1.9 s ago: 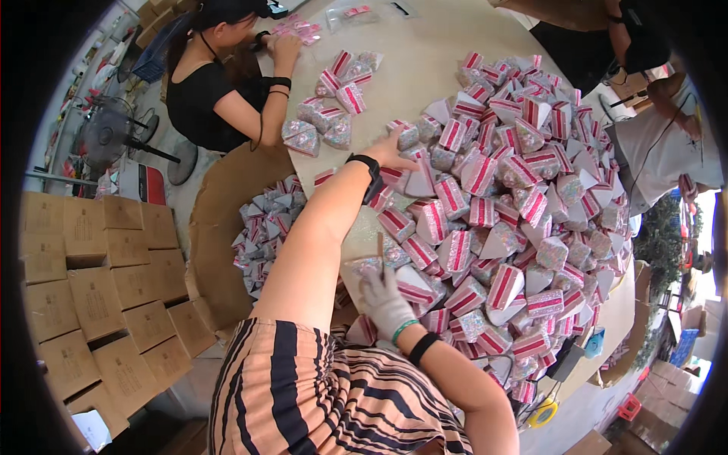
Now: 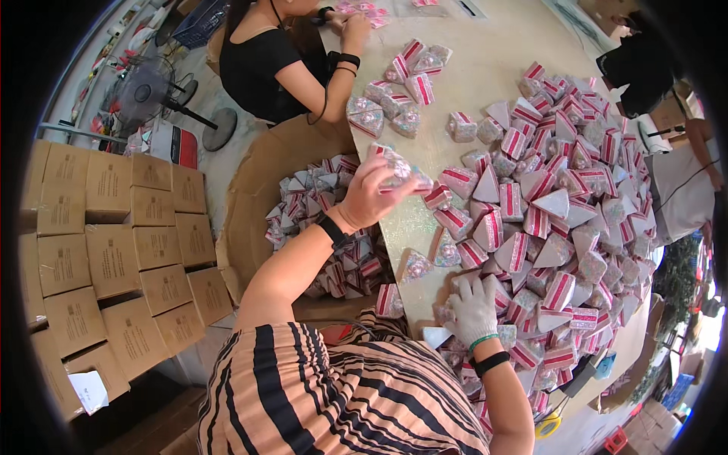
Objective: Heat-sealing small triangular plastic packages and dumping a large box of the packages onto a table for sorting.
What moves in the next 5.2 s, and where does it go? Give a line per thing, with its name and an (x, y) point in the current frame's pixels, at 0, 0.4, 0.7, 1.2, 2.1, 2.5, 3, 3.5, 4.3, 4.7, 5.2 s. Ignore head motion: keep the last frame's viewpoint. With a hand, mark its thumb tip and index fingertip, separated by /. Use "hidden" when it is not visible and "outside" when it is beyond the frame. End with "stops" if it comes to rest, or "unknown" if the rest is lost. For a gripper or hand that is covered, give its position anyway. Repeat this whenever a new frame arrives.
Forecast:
triangular pink-striped package: (405, 176) (401, 177) (351, 196) hidden hidden hidden hidden hidden hidden hidden hidden
triangular pink-striped package: (380, 154) (380, 154) (380, 154) (408, 116) (409, 106) stops
triangular pink-striped package: (462, 126) (462, 126) (462, 126) (462, 126) (494, 133) (497, 134) (542, 137) hidden hidden hidden hidden
triangular pink-striped package: hidden hidden hidden hidden hidden (428, 259) (587, 314) (615, 313) hidden hidden hidden
left hand: (400, 185)/(414, 182) (401, 195)/(413, 201) (342, 207)/(353, 187) (405, 147)/(415, 126) (496, 154)/(487, 125) (494, 151)/(489, 121) (549, 126)/(544, 115) (491, 116)/(500, 106) (420, 211)/(437, 165) (446, 221)/(459, 171) (451, 213)/(461, 172)
right hand: (451, 320)/(457, 302) (452, 319)/(457, 302) (451, 319)/(457, 300) (448, 318)/(455, 302) (417, 273)/(412, 260) (421, 274)/(420, 265) (568, 318)/(599, 308) (572, 349)/(599, 338) (499, 253)/(522, 205) (480, 194)/(471, 156) (477, 184)/(476, 175)

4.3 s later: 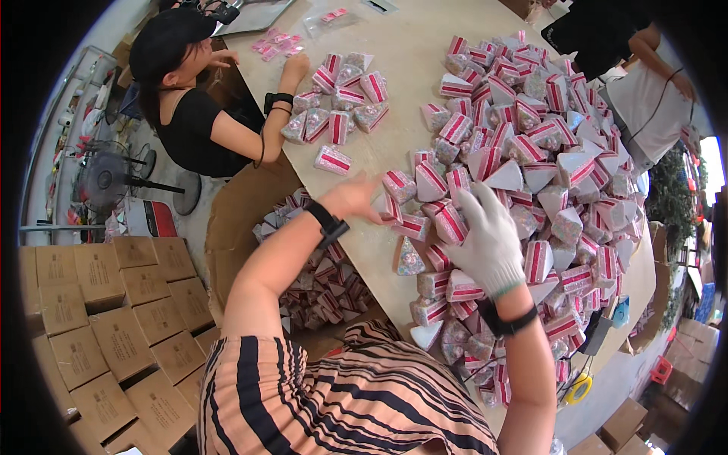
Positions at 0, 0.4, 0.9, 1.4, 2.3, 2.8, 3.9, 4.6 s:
left hand: (379, 224)/(384, 173) (407, 226)/(407, 173) (411, 217)/(410, 172) (404, 211)/(411, 166) (403, 286)/(425, 239) (421, 337)/(448, 332) (455, 380)/(470, 385) (453, 373)/(472, 382)
right hand: (460, 246)/(467, 192) (433, 189)/(413, 154) (428, 179)/(424, 171) (532, 160)/(546, 147) (486, 388)/(498, 371) (463, 373)/(463, 366) (492, 407)/(508, 398) (560, 376)/(558, 374)

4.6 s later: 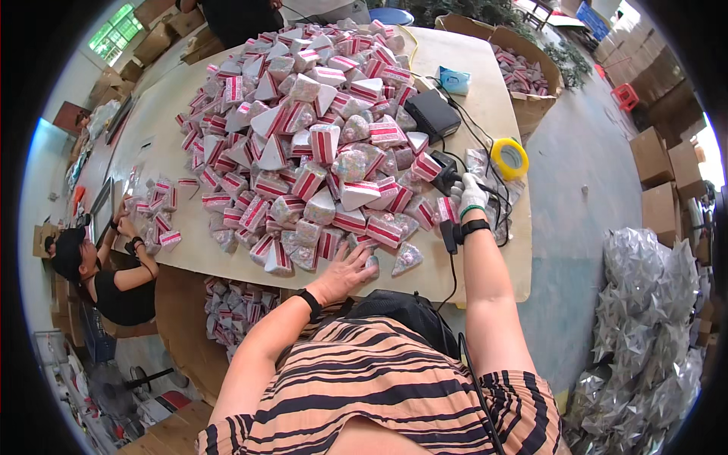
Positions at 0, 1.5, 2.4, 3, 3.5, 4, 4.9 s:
black soldering iron: (482, 188) (532, 244) (520, 261) (499, 266) (502, 272) (519, 275) (529, 231)
left hand: (358, 279)/(376, 266) (425, 191)/(437, 183) (466, 231)/(465, 227) (475, 224)/(472, 225) (473, 223)/(470, 223) (475, 228)/(471, 225) (434, 196)/(442, 180)
right hand: (464, 173)/(463, 175) (534, 235)/(536, 235) (518, 252)/(522, 249) (499, 255)/(502, 255) (504, 261)/(506, 260) (521, 262)/(521, 265) (534, 221)/(528, 216)

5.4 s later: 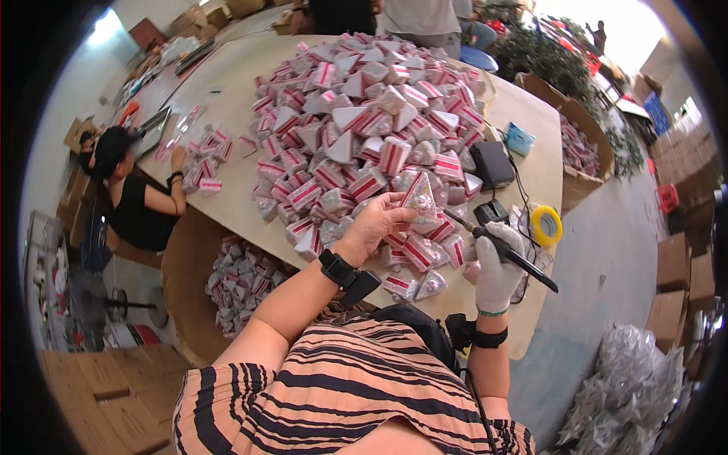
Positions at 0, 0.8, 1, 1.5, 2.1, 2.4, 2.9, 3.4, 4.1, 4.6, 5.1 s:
black soldering iron: (503, 248) (455, 233) (454, 231) (452, 233) (456, 237) (461, 234) (456, 228) (425, 233) (408, 240) (406, 241) (399, 238)
triangular pink-striped package: (419, 199) (378, 192) (378, 192) (379, 195) (383, 202) (342, 204) hidden hidden hidden hidden hidden
triangular pink-striped package: hidden (289, 236) (289, 236) (289, 236) (289, 236) (289, 236) (289, 236) (299, 220) (324, 221) (323, 224) (315, 230)
left hand: (414, 211)/(410, 197) (371, 210)/(375, 186) (372, 210)/(375, 186) (373, 212)/(375, 189) (376, 221)/(377, 197) (334, 215)/(336, 197) (297, 246)/(283, 235) (298, 209)/(310, 209) (325, 205)/(349, 207) (325, 207)/(344, 212) (318, 212)/(337, 215)
right hand: (481, 242)/(489, 229) (423, 227)/(431, 217) (422, 225)/(430, 216) (420, 228)/(429, 218) (421, 232)/(428, 224) (432, 228)/(437, 220) (434, 224)/(437, 219) (396, 232)/(399, 220) (377, 239)/(380, 223) (373, 241)/(377, 226) (367, 243)/(370, 230)

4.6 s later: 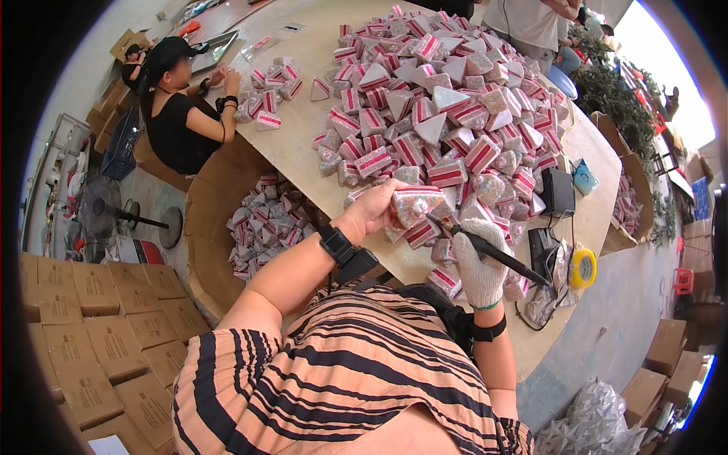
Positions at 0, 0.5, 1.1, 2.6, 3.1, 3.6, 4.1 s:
black soldering iron: (490, 249) (481, 243) (491, 235) (503, 227) (504, 226) (500, 225) (490, 218)
triangular pink-striped package: hidden hidden (368, 196) (429, 166) (434, 168) (435, 171) (415, 175)
left hand: (403, 182)/(419, 192) (393, 183)/(409, 193) (369, 208)/(359, 183) (410, 144)/(439, 165) (412, 148)/(442, 166) (415, 151)/(442, 172) (392, 154)/(416, 169)
right hand: (458, 238)/(467, 225) (447, 237)/(454, 224) (465, 226)/(472, 216) (473, 213)/(483, 203) (473, 212)/(483, 202) (470, 211)/(481, 200) (460, 207)/(467, 197)

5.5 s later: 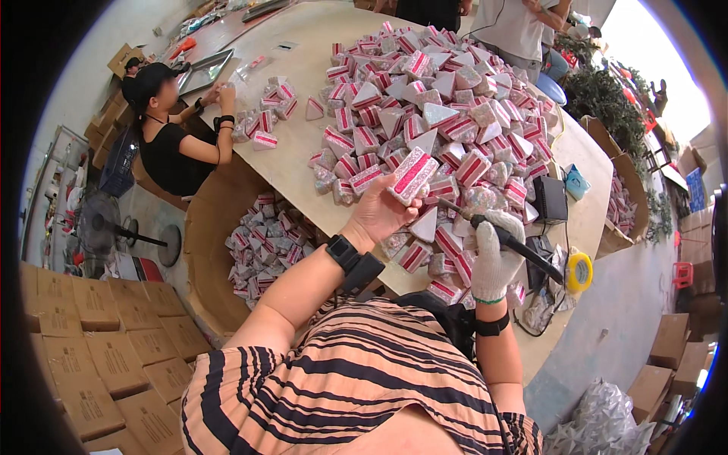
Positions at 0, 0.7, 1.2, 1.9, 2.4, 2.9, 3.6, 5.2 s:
black soldering iron: (508, 239) (499, 243) (496, 244) (494, 241) (515, 239) (527, 254) (506, 239) (502, 241)
triangular pink-striped package: (412, 176) (415, 186) (416, 188) (371, 175) hidden hidden hidden hidden
triangular pink-striped package: hidden hidden hidden (401, 206) (401, 206) (428, 212) (422, 199) (423, 206)
left hand: (387, 171)/(420, 175) (393, 169)/(429, 188) (395, 173)/(429, 192) (346, 162)/(378, 172) (377, 194)/(377, 177) (422, 224)/(440, 205) (404, 174)/(430, 181) (411, 182)/(435, 191)
right hand: (486, 225)/(492, 217) (467, 230)/(477, 219) (463, 231)/(472, 222) (463, 225)/(472, 216) (486, 227)/(494, 218) (507, 234)/(515, 230) (478, 225)/(487, 216) (469, 231)/(477, 220)

